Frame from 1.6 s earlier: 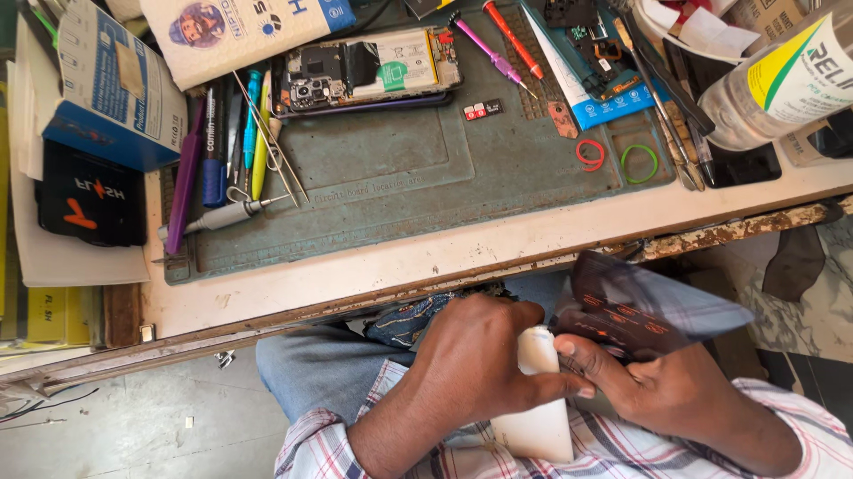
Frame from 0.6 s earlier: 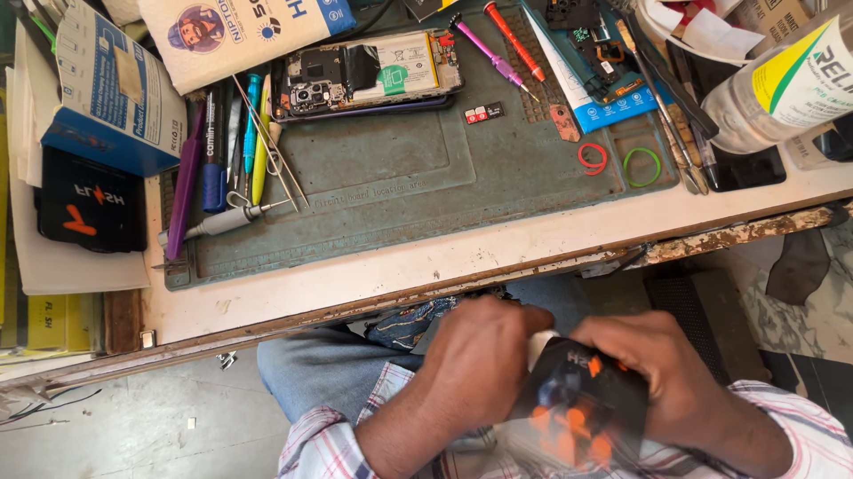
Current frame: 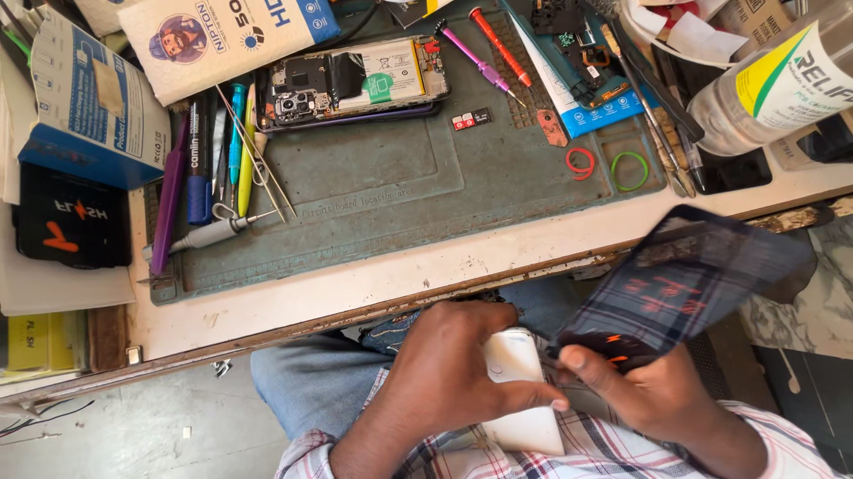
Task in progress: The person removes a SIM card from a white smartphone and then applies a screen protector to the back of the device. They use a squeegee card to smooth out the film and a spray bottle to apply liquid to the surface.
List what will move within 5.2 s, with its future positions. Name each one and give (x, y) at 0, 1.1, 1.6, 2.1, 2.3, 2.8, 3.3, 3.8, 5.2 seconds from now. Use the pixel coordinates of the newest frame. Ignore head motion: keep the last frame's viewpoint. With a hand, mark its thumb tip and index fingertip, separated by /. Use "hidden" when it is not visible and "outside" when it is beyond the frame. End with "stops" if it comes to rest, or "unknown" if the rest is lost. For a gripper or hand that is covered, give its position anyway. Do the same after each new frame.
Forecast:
white smartphone: (520, 391) (517, 390) (513, 385) (514, 384) (511, 387) (505, 382) (430, 324) (385, 193) (403, 177)
black plastic film sheet with orange print: (673, 290) (657, 297) (648, 295) (642, 296) (631, 297) (659, 288) (745, 259) (654, 136) (622, 109)
left hand: (561, 410)/(507, 350) (555, 399)/(497, 350) (548, 388)/(498, 343) (543, 380)/(495, 339) (541, 383)/(495, 341) (533, 368)/(484, 345) (407, 290)/(377, 300) (286, 161)/(313, 144) (351, 175)/(314, 200)
right hand: (575, 358)/(574, 347) (555, 358)/(553, 347) (553, 359)/(551, 345) (552, 361)/(548, 348) (551, 362)/(546, 350) (561, 353)/(558, 345) (615, 298)/(611, 294) (647, 234)/(672, 157) (632, 180)/(662, 151)

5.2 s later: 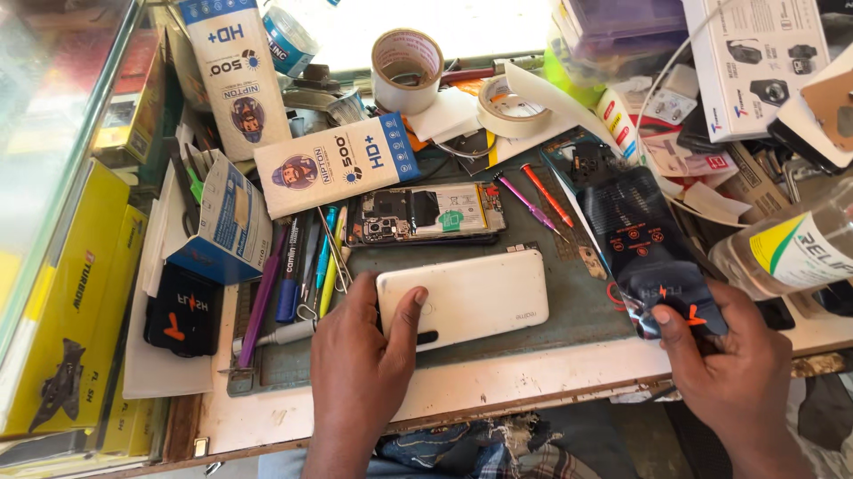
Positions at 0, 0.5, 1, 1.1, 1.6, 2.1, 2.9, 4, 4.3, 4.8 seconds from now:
white smartphone: (462, 298) (466, 304) (468, 301) (468, 302) (466, 299) (460, 296) (437, 307) stops
black plastic film sheet with orange print: (650, 253) (648, 260) (656, 258) (668, 260) (678, 252) (679, 249) (682, 239) (667, 415) (654, 417) (651, 415)
left hand: (419, 293)/(383, 309) (422, 291)/(387, 312) (420, 288)/(389, 311) (419, 290)/(389, 315) (431, 297)/(393, 313) (435, 304)/(387, 316) (391, 304)/(385, 282) (409, 301)/(389, 293) stops
right hand: (664, 316)/(689, 293) (673, 321)/(700, 292) (670, 326)/(710, 281) (670, 325)/(710, 278) (668, 308)/(687, 274) (672, 307)/(694, 281) (710, 314)/(768, 282) (633, 346)/(638, 304) stops

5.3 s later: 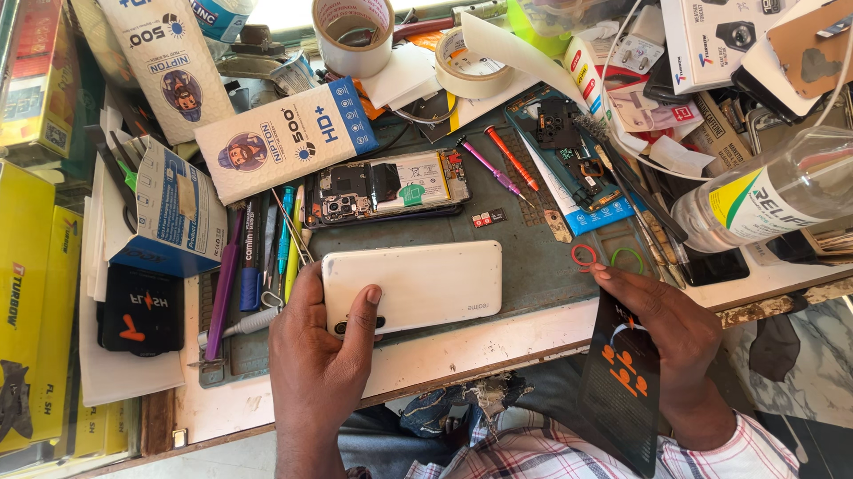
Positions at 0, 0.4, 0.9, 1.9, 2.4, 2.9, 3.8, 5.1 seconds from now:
white smartphone: (412, 286) (415, 290) (384, 420) (512, 470) (536, 477) (544, 475) outside outside
black plastic film sheet with orange print: (622, 375) (758, 317) (737, 320) (767, 361) (705, 404) (733, 404) (651, 433) (676, 445)
left hand: (374, 285)/(346, 276) (388, 299)/(357, 264) (362, 387)/(347, 351) (544, 445)/(507, 396) (571, 466)/(526, 378) outside/(547, 405) outside/(452, 470) (501, 460)/(489, 442)
right hand: (605, 308)/(607, 270) (670, 292)/(649, 273) (653, 328)/(654, 311) (673, 383)/(660, 357) (606, 422)/(607, 398) (615, 413)/(618, 384) (591, 468)/(597, 451) (567, 464)/(567, 439)

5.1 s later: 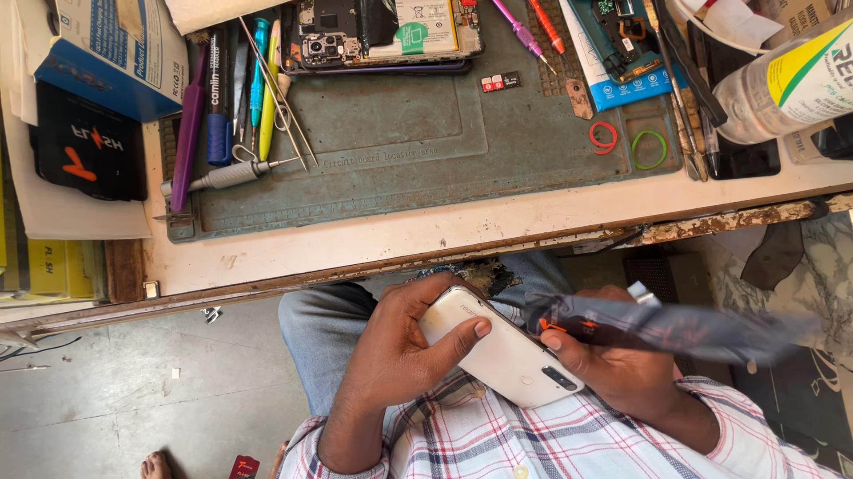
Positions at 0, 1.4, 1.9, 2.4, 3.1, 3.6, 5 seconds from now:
white smartphone: (498, 349) (512, 357) (515, 359) (523, 363) (542, 370) (555, 375) (564, 374)
black plastic film sheet with orange print: (666, 329) (670, 344) (667, 339) (665, 328) (673, 312) (707, 376) (663, 297)
left hand: (488, 329)/(477, 314) (514, 350)/(490, 305) (519, 353)/(499, 311) (533, 359)/(512, 323) (552, 368)/(520, 337) (567, 373)/(545, 330) (586, 388)/(570, 330)
right hand: (551, 343)/(555, 321) (554, 363)/(547, 340) (546, 351)/(541, 334) (546, 345)/(540, 325) (572, 335)/(569, 304) (568, 329)/(571, 322) (626, 349)/(601, 275)

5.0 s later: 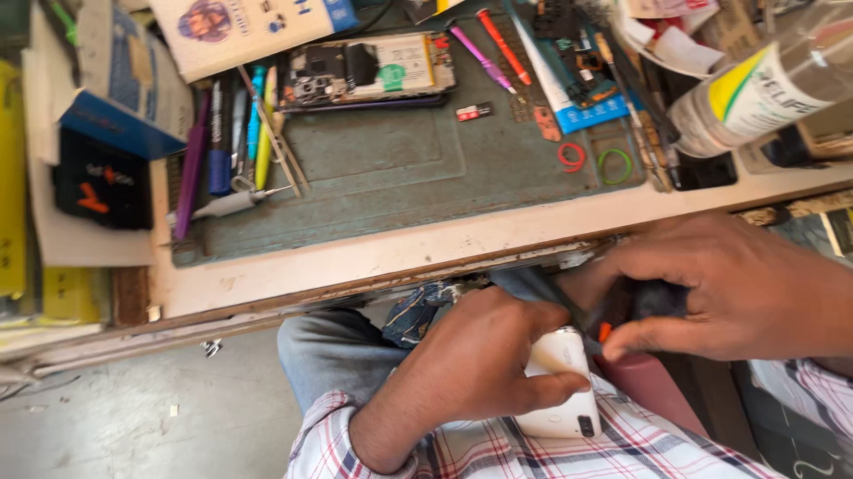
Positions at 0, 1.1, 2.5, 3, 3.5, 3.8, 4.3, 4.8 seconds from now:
white smartphone: (557, 381) (566, 388) (556, 372) (526, 347) (523, 343) (522, 354) (523, 363) (524, 364)
black plastic film sheet with orange print: (642, 303) (635, 377) (628, 348) (555, 274) (572, 286) (567, 296) (556, 295) (557, 296)
clear spray bottle with Relife label: (754, 90) (754, 90) (754, 90) (817, 72) (799, 245) (646, 277) (598, 320) (601, 325)
left hand: (578, 392)/(561, 339) (582, 392)/(563, 354) (579, 373)/(554, 330) (531, 318)/(511, 274) (513, 305)/(511, 266) (519, 315)/(520, 269) (519, 328)/(521, 288) (520, 330)/(522, 290)
right hand: (612, 353)/(587, 286) (599, 365)/(597, 358) (607, 324)/(607, 299) (788, 115)/outside (834, 300)/(754, 172) (626, 337)/(641, 221) (593, 364)/(559, 267) (595, 364)/(565, 263)

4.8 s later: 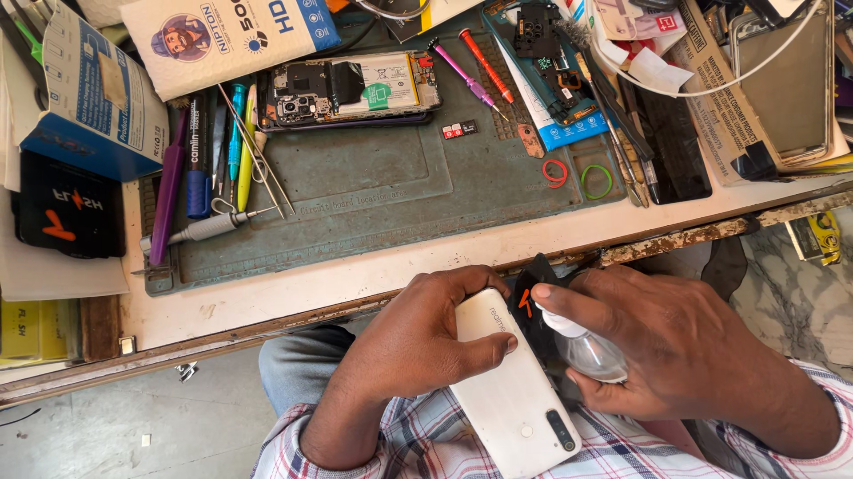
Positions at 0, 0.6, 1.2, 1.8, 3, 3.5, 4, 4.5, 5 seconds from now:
white smartphone: (512, 383) (503, 380) (512, 386) (523, 404) (532, 420) (536, 423) (543, 433) (539, 430) (537, 427)
black plastic film sheet with orange print: (541, 313) (556, 326) (573, 330) (609, 377) (623, 404) (624, 415) (638, 409) (631, 418) (629, 418)
clear spray bottle with Relife label: (586, 343) (814, 145) (747, 124) stops
left hand: (506, 349)/(506, 308) (494, 345)/(493, 309) (506, 353)/(511, 315) (523, 375)/(525, 334) (535, 401)/(526, 368) (546, 410)/(532, 365) (552, 420)/(544, 372) (549, 419)/(532, 370) (546, 416)/(529, 368)
right hand: (578, 377)/(548, 282) (799, 154)/outside (669, 276)/(702, 217) (555, 347)/(554, 348) (559, 385)/(567, 386) (557, 371)/(557, 370) (566, 379)/(563, 358) (555, 372)/(567, 374) (549, 364)/(561, 371)

